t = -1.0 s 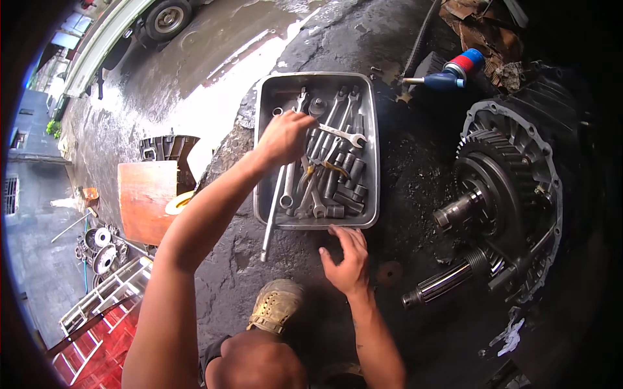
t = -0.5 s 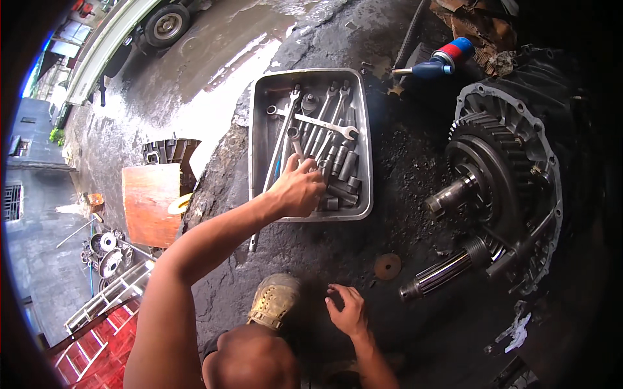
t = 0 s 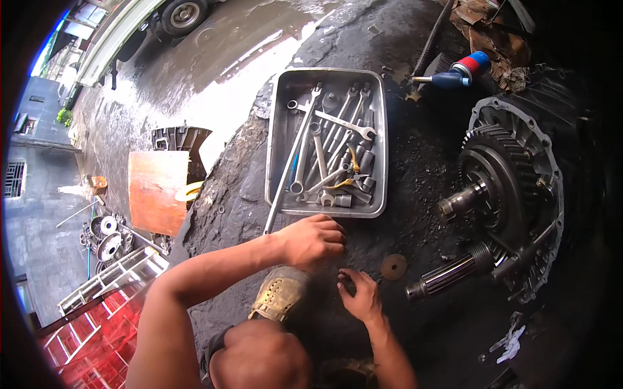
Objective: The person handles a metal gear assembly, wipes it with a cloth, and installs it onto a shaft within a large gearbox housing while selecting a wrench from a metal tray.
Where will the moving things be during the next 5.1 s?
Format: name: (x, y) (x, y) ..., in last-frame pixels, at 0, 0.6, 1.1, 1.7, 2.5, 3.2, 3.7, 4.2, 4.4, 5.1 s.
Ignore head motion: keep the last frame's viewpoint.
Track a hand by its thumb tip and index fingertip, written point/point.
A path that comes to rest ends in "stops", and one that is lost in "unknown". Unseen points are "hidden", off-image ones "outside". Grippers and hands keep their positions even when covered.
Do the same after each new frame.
long chrome socket handle bar: (292, 159) (292, 159) (292, 159) (293, 154) (363, 152) stops
small steel wrench: hidden hidden hidden hidden hidden (299, 112) (384, 304) (381, 302) (378, 301) (458, 264)
left hand: (326, 255)/(339, 249) (316, 243)/(323, 234) (320, 243)/(326, 233) (329, 173)/(325, 164) (319, 144)/(318, 127) (302, 125)/(301, 120) (357, 307)/(373, 301) (351, 326)/(380, 308) (355, 346)/(380, 332) (483, 249)/(495, 233)
right hand: (342, 284)/(343, 271) (339, 291)/(340, 280) (343, 288)/(344, 275) (342, 285)/(343, 273) (342, 280)/(343, 267) (343, 291)/(346, 280) (357, 295)/(360, 281) (329, 296)/(334, 282) (347, 307)/(350, 292) (446, 277)/(456, 261)

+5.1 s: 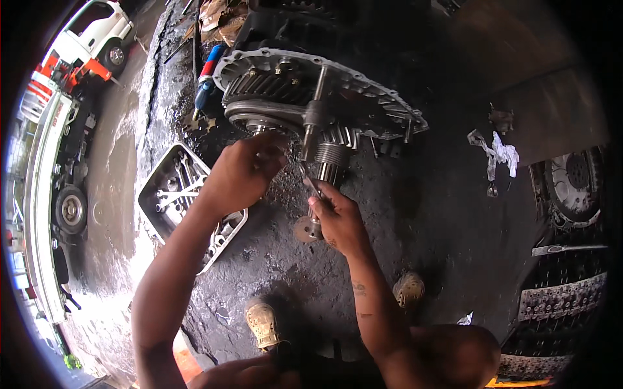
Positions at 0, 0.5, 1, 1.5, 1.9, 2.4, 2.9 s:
small steel wrench: (311, 183) (327, 150) (329, 153) (322, 180) hidden hidden hidden
left hand: (278, 161)/(282, 141) (297, 171)/(295, 141) (297, 170)/(291, 150) (313, 136)/(304, 153) (322, 152)/(305, 151) (332, 150)/(313, 155) (209, 216)/(214, 192)
right hand: (313, 200)/(310, 183) (320, 165)/(321, 146) (315, 163)/(325, 139) (306, 181)/(310, 170) (299, 180)/(309, 166) (306, 179)/(324, 156) (327, 174)/(352, 146)

